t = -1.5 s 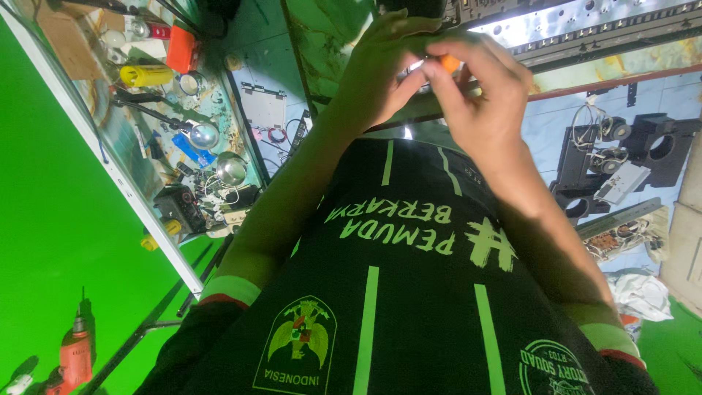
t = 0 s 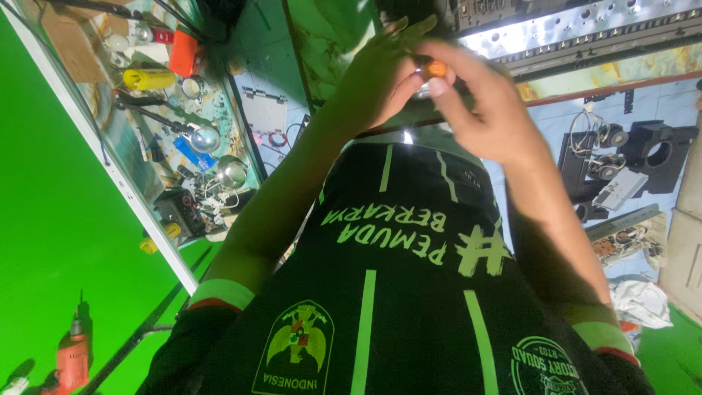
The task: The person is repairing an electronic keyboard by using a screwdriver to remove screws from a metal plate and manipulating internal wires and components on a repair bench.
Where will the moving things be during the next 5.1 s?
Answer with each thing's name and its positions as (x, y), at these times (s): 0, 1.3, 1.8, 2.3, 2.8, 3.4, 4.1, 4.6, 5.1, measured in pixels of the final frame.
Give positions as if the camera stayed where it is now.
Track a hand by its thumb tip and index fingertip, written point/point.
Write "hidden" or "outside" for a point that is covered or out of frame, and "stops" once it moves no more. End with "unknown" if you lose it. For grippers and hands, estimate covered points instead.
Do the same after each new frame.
orange and black screwdriver: (434, 69) (438, 76) (430, 60) (436, 56) (441, 58) (442, 49) (408, 3) (381, 63) (408, 97)
left hand: (428, 79)/(434, 68) (428, 78)/(435, 61) (426, 66)/(436, 45) (429, 69)/(431, 53) (431, 67)/(436, 55) (425, 67)/(428, 56) (406, 38)/(420, 17) (387, 74)/(378, 84) (393, 102)/(412, 67)
right hand: (426, 83)/(420, 62) (438, 80)/(430, 60) (423, 67)/(430, 34) (435, 58)/(430, 44) (440, 66)/(433, 38) (430, 55)/(441, 31) (464, 54)/(471, 13) (457, 85)/(456, 74) (432, 77)/(436, 44)

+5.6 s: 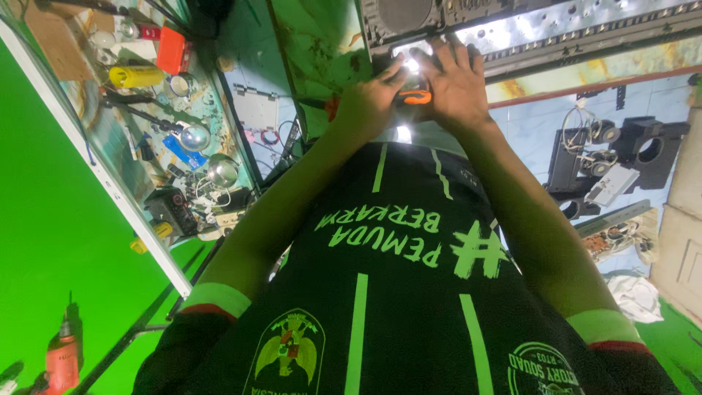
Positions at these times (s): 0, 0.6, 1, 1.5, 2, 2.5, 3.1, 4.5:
orange and black screwdriver: (399, 98) (398, 96) (399, 94) (391, 102) (389, 98) (429, 94) (478, 94) (480, 106)
left hand: (399, 104)/(404, 71) (394, 93)/(400, 72) (394, 92)/(400, 67) (385, 97)/(395, 73) (389, 107)/(390, 81) (391, 114)/(392, 106) (408, 138)/(407, 126) (312, 83)/(309, 71)
right hand: (419, 85)/(415, 50) (427, 79)/(418, 54) (427, 76)/(429, 42) (419, 81)/(425, 37) (421, 109)/(416, 78) (476, 77)/(471, 88) (435, 98)/(429, 110) (427, 98)/(416, 106)

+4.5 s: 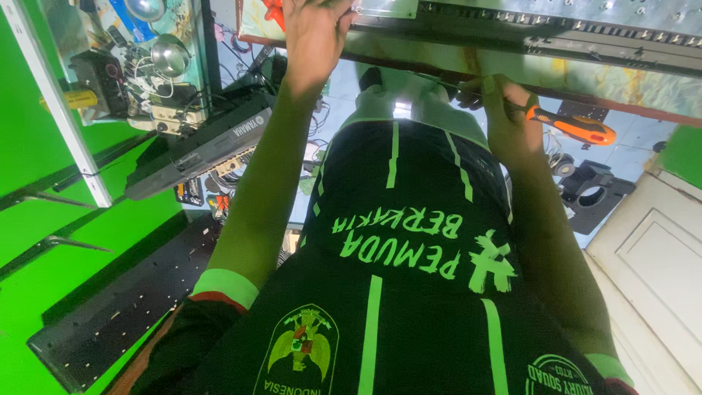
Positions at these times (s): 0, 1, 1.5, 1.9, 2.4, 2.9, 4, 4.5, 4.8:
orange and black screwdriver: (535, 113) (538, 97) (578, 88) (683, 87) outside outside outside outside outside
left hand: (353, 13)/outside (417, 101)/(424, 83) (451, 88)/(454, 76) (550, 58)/(546, 55) (680, 38)/(681, 31) outside outside outside outside
right hand: (485, 84)/(466, 88) (474, 87)/(471, 85) (582, 97)/(584, 81) outside outside outside outside outside outside

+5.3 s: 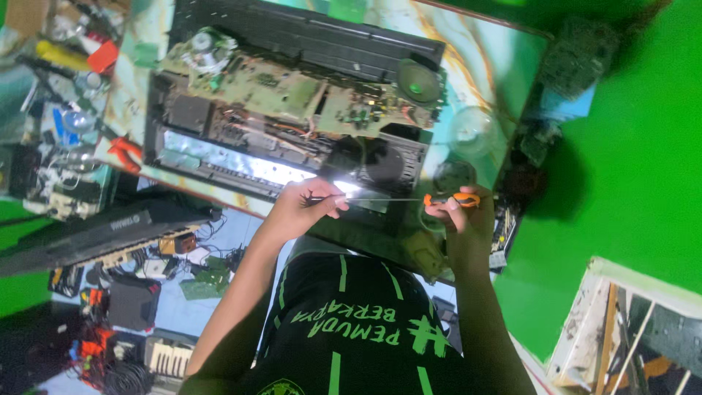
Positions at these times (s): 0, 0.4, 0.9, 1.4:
orange and black screwdriver: (430, 200) (354, 189) (263, 207) (227, 201)
left hand: (339, 200)/(341, 197) (262, 201)/(267, 202) (153, 222)/(180, 214) (108, 225)/(137, 215)
right hand: (452, 201)/(463, 188) (375, 188)/(383, 176) (293, 195)/(288, 200) (257, 190)/(251, 190)

